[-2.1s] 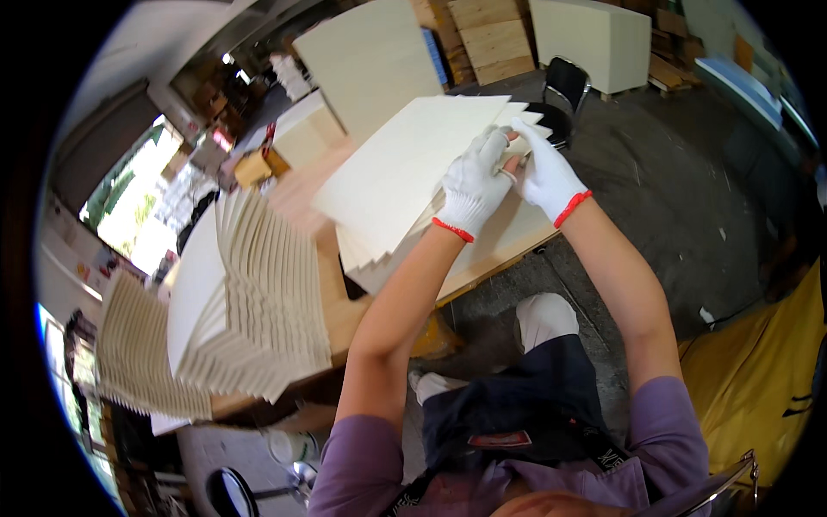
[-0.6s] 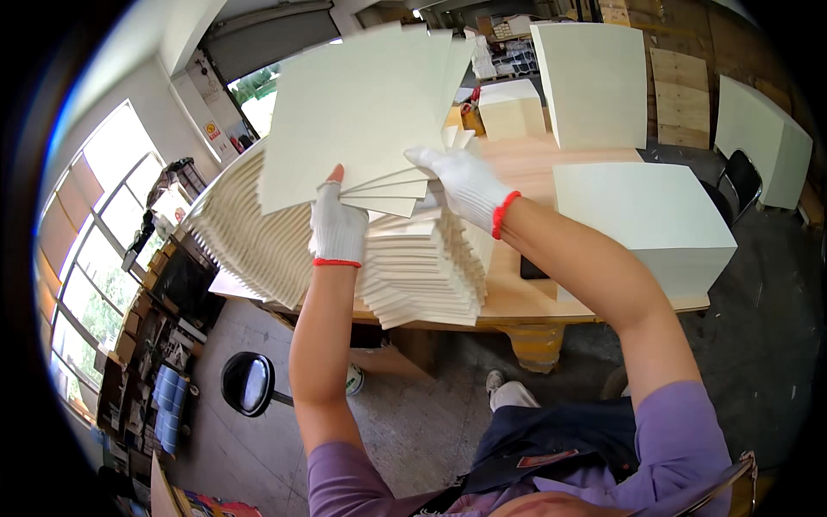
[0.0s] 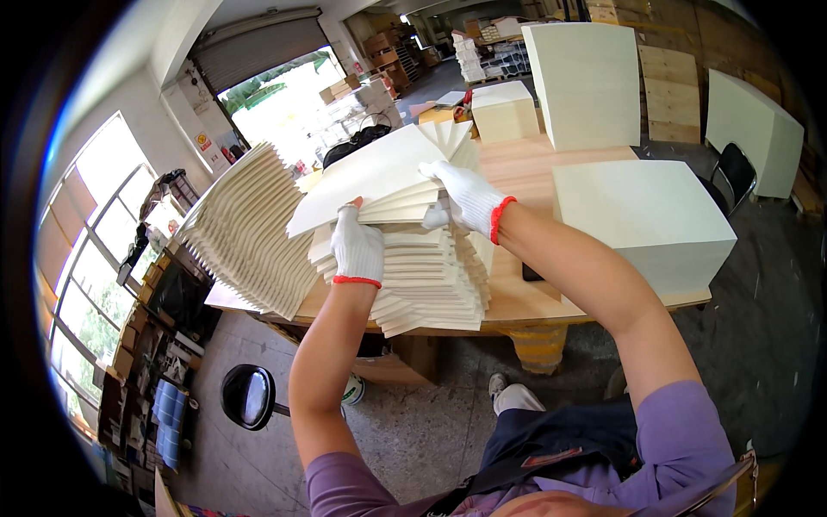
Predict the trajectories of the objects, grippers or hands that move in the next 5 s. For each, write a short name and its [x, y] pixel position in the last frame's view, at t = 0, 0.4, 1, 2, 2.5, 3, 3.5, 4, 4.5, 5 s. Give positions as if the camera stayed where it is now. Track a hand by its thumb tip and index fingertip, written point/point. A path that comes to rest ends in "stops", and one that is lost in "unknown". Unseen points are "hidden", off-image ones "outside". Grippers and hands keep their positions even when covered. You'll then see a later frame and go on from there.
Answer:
fanned bunch of cream paper sheets: [377, 174] [426, 169] stops
left hand: [345, 200]/[351, 195] [384, 327]/[387, 303] [551, 416]/[557, 412] [684, 212]/[687, 208] [685, 221]/[689, 215] [693, 229]/[691, 210] stops
right hand: [421, 164]/[423, 181] [547, 309]/[530, 331] [579, 419]/[573, 416] [720, 224]/[721, 240] [712, 199]/[712, 221] [722, 205]/[715, 219] stops

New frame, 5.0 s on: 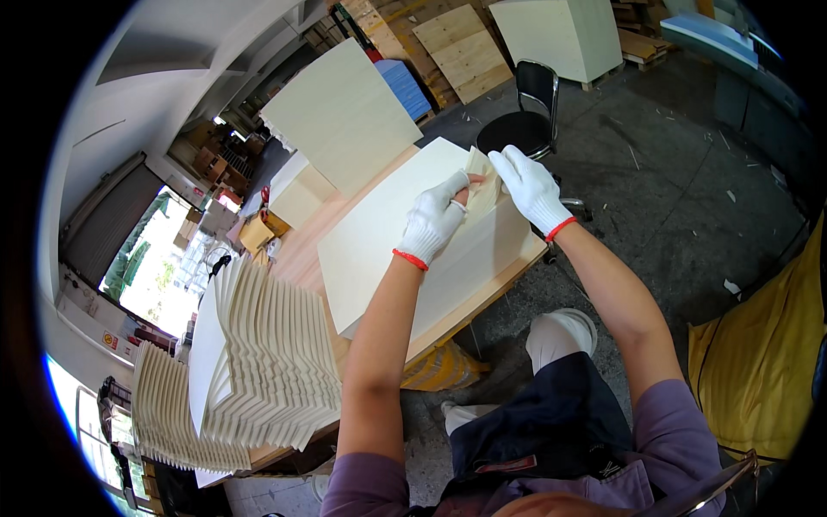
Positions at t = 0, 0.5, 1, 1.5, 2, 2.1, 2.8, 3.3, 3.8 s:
left hand: [473, 198]/[472, 180] [477, 200]/[474, 179] [472, 185]/[470, 153] [483, 206]/[476, 179] [471, 195]/[473, 177] [475, 198]/[475, 181] [472, 193]/[477, 181] [467, 194]/[476, 177] [475, 198]/[478, 185]
right hand: [494, 156]/[505, 169] [495, 156]/[505, 170] [495, 160]/[504, 170] [494, 154]/[505, 171] [493, 154]/[504, 173] [493, 154]/[504, 172] [493, 155]/[502, 172] [504, 174]/[521, 181] [493, 156]/[501, 173]

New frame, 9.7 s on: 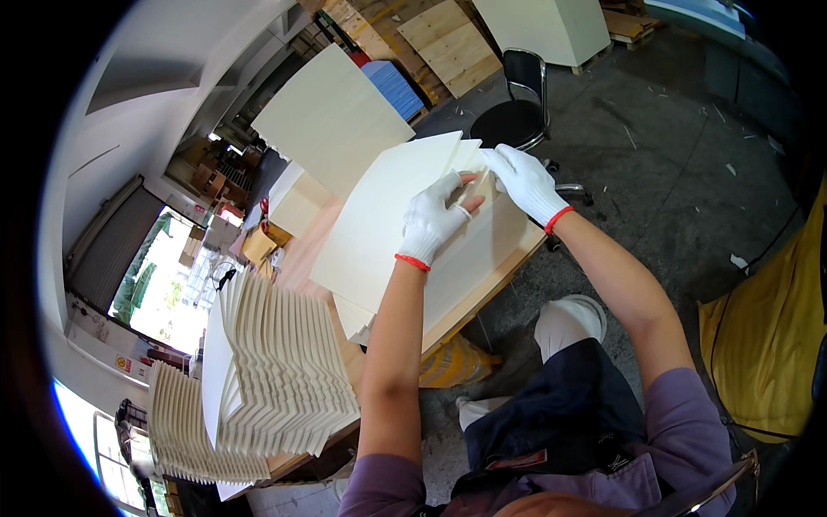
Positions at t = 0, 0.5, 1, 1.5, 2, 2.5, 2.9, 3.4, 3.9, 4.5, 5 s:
fanned bunch of cream paper sheets: [388, 216] [385, 216] [386, 217] [386, 216] [387, 217] [383, 225] [404, 213] [452, 294] [153, 355] [205, 358] [213, 358]
left hand: [474, 196]/[471, 178] [466, 191]/[466, 173] [471, 194]/[467, 176] [471, 195]/[472, 179] [477, 199]/[474, 182] [465, 195]/[456, 160] [413, 313]/[425, 294] [423, 360]/[420, 338] [186, 408]/[177, 391] [210, 384]/[206, 378] [260, 441]/[256, 413]
right hand: [487, 152]/[497, 167] [484, 153]/[495, 169] [485, 153]/[495, 169] [486, 152]/[500, 172] [487, 153]/[501, 170] [470, 157]/[462, 159] [462, 193]/[459, 191] [572, 248]/[557, 239] [207, 362]/[219, 365] [216, 336]/[229, 341] [379, 380]/[392, 384]

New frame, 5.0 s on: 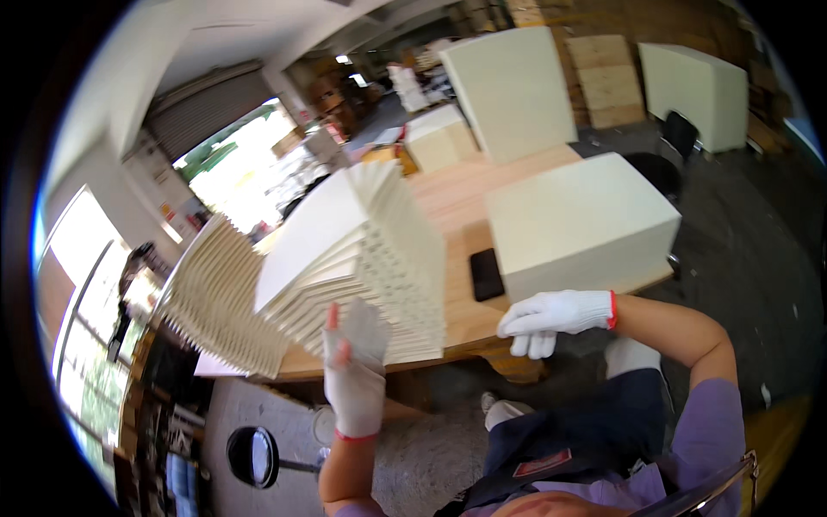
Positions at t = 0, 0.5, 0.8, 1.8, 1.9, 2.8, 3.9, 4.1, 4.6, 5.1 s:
left hand: [345, 335]/[350, 305] [611, 209]/[615, 201] [622, 211]/[623, 205] [628, 210]/[630, 194] [629, 213]/[630, 198] [630, 217]/[630, 206] [630, 221]/[641, 203] [626, 220]/[638, 201] stops
right hand: [508, 325]/[505, 337] [659, 202]/[670, 213] [644, 196]/[660, 200] [656, 186]/[654, 204] [655, 187]/[654, 203] [655, 189]/[654, 204] [664, 187]/[662, 201] [647, 210]/[660, 222] [654, 189]/[649, 201] [656, 189]/[653, 204]

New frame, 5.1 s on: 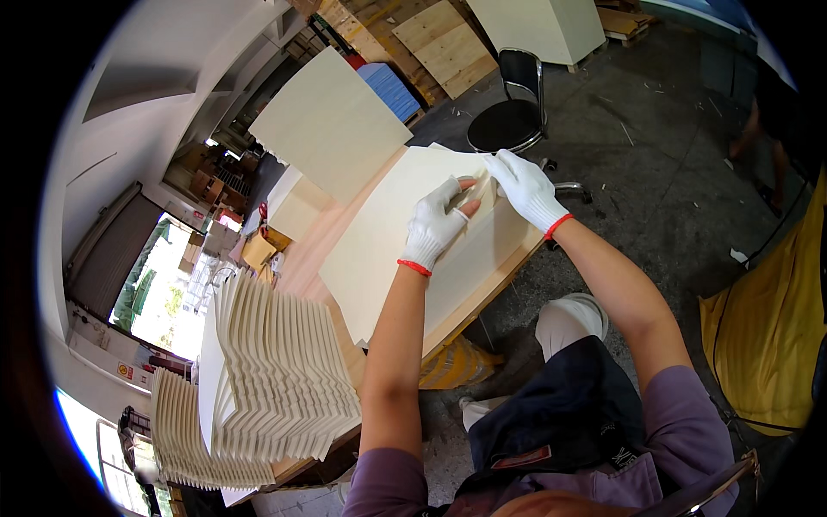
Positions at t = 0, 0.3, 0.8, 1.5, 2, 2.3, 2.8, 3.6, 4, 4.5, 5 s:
right hand: [488, 158]/[499, 172] [488, 157]/[498, 170] [487, 160]/[501, 173] [489, 159]/[504, 174] [490, 160]/[503, 172] [501, 177]/[522, 181] [483, 164]/[487, 170] [489, 161]/[499, 172] stops

